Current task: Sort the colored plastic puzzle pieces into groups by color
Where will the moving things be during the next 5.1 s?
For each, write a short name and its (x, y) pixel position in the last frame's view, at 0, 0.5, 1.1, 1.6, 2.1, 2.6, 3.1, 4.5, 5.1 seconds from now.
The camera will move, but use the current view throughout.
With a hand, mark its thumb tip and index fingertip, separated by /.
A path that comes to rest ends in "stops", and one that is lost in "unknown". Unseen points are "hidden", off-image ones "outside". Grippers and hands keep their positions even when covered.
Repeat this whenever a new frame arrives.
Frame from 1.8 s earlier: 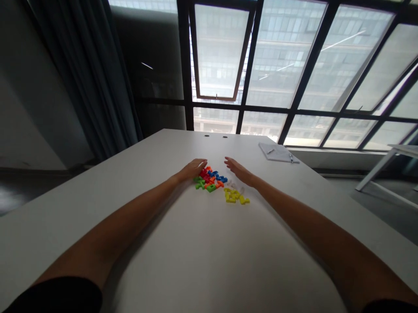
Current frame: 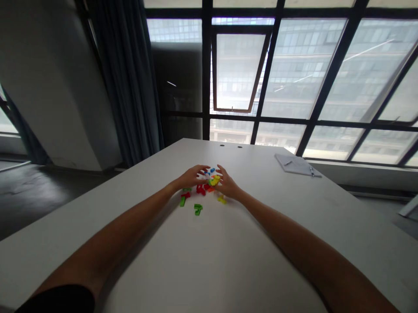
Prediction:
pile of colorful plastic puzzle pieces: (206, 185) (212, 189) (200, 190) (198, 194) (197, 189) stops
right hand: (214, 187)/(216, 165) (227, 199)/(229, 183) (211, 209)/(210, 187) (234, 215)/(230, 211) (251, 229)/(239, 217) (272, 195)/(270, 192) (253, 232)/(249, 206) (249, 228)/(249, 205) (249, 226)/(250, 206)

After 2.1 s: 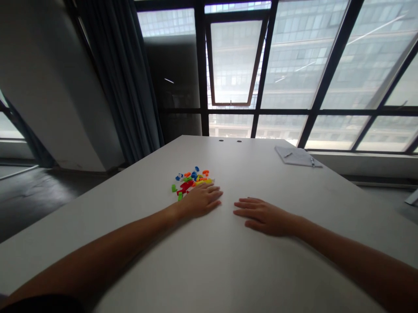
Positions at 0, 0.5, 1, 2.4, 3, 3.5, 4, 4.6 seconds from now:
left hand: (220, 202)/(225, 194) (225, 197)/(229, 191) (231, 223)/(234, 197) (230, 221)/(235, 197) (230, 221)/(234, 198) (232, 220)/(234, 198) (232, 220)/(233, 197) (217, 192)/(218, 188)
right hand: (248, 221)/(235, 210) (269, 187)/(267, 184) (249, 224)/(246, 198) (245, 220)/(247, 198) (246, 218)/(247, 198) (247, 217)/(248, 199) (247, 217)/(248, 199) (264, 198)/(260, 191)

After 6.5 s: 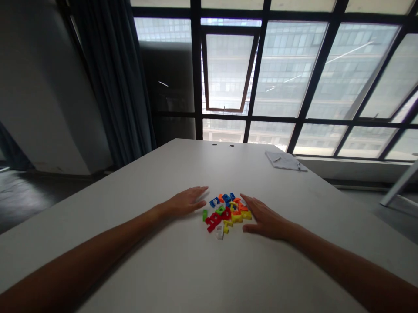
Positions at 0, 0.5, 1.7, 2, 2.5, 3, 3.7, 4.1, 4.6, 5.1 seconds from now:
small blue puzzle piece: hidden (234, 196) (234, 196) (233, 197) (232, 190) (230, 203) (228, 204) (228, 203) (232, 198) (233, 196)
left hand: (205, 204)/(208, 189) (225, 204)/(230, 196) (209, 204)/(213, 204) (210, 203)/(214, 203) (217, 196)/(220, 185) (227, 210)/(225, 204) (226, 209)/(225, 203) (226, 209)/(224, 197) (204, 194)/(205, 188) (204, 196)/(206, 190)
right hand: (243, 229)/(240, 196) (245, 224)/(241, 197) (251, 199)/(242, 199) (243, 196)/(232, 195) (234, 193)/(231, 192) (235, 203)/(232, 198) (236, 208)/(235, 204) (237, 206)/(236, 201) (240, 201)/(238, 195) (241, 200)/(240, 195)

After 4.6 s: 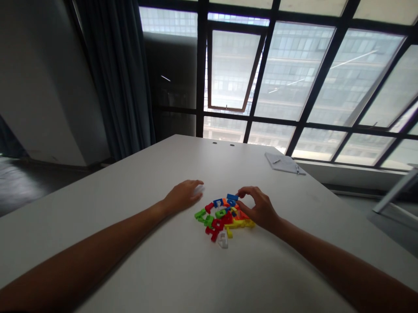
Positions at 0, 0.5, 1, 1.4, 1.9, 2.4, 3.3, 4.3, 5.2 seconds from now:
small blue puzzle piece: (233, 197) (233, 195) (261, 181) (259, 177) stops
blue puzzle piece with a hole: (231, 203) (231, 203) (231, 203) (231, 203) (231, 203) (231, 196) (227, 197) (239, 187) (256, 182)
left hand: (203, 192)/(204, 186) (203, 194)/(204, 188) (202, 194)/(204, 188) (202, 194)/(204, 188) (202, 194)/(204, 189) (205, 192)/(208, 187) (226, 202)/(224, 196) (214, 191)/(216, 187) (207, 195)/(210, 194)
right hand: (239, 201)/(238, 195) (240, 200)/(239, 195) (265, 185)/(263, 183) (262, 181)/(262, 179) (251, 182)/(250, 181) (231, 197)/(228, 193) (231, 204)/(231, 192) (244, 192)/(244, 185) (252, 185)/(248, 184)

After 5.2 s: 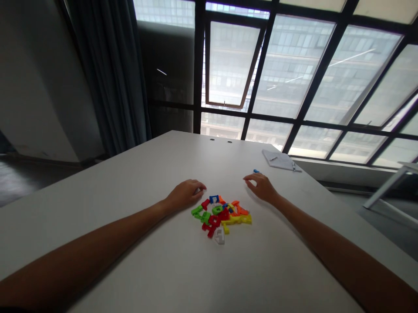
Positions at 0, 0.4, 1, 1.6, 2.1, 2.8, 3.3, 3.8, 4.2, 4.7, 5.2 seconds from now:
blue puzzle piece with a hole: (253, 178) (261, 176) stops
blue puzzle piece with a hole: (214, 199) (215, 199) (218, 196) (219, 194) (234, 178) (266, 179) stops
small red puzzle piece: (205, 203) (205, 203) (205, 203) (205, 203) (205, 203) (206, 203) (206, 203) (217, 194) (221, 191) (218, 187) (209, 168)
left hand: (203, 191)/(206, 191) (216, 201)/(216, 199) (218, 203)/(218, 195) (219, 199)/(217, 191) (215, 191)/(216, 184) (210, 197)/(214, 196) (208, 205)/(209, 200) (218, 197)/(220, 186) (220, 199)/(219, 182) (216, 193)/(216, 183) (210, 171)/(209, 169)
right hand: (248, 181)/(244, 180) (222, 203)/(214, 192) (221, 201)/(217, 194) (224, 201)/(222, 193) (239, 183)/(239, 178) (266, 178)/(265, 172) (231, 193)/(225, 189) (224, 200)/(221, 194) (227, 195)/(226, 192) (233, 190)/(230, 185) (240, 189)/(236, 188)

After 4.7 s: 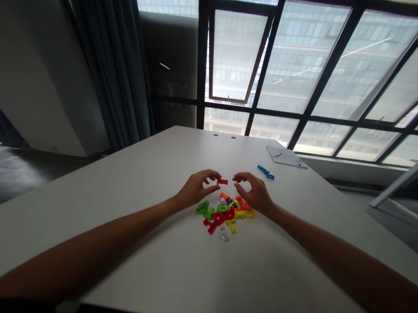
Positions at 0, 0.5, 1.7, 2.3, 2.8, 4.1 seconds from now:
small red puzzle piece: (222, 182) (213, 164) (214, 160) stops
red puzzle piece with a hole: (229, 214) (229, 214) (228, 214) (227, 195) (226, 192) (225, 191)
left hand: (220, 187)/(220, 178) (213, 167)/(212, 164) (217, 191)/(222, 187) (225, 202)/(223, 193) (223, 197)/(222, 189) (223, 196)/(222, 187)
right hand: (237, 185)/(234, 180) (243, 184)/(240, 183) (233, 214)/(229, 214) (232, 197)/(231, 189) (233, 196)/(230, 188) (230, 196)/(228, 194)

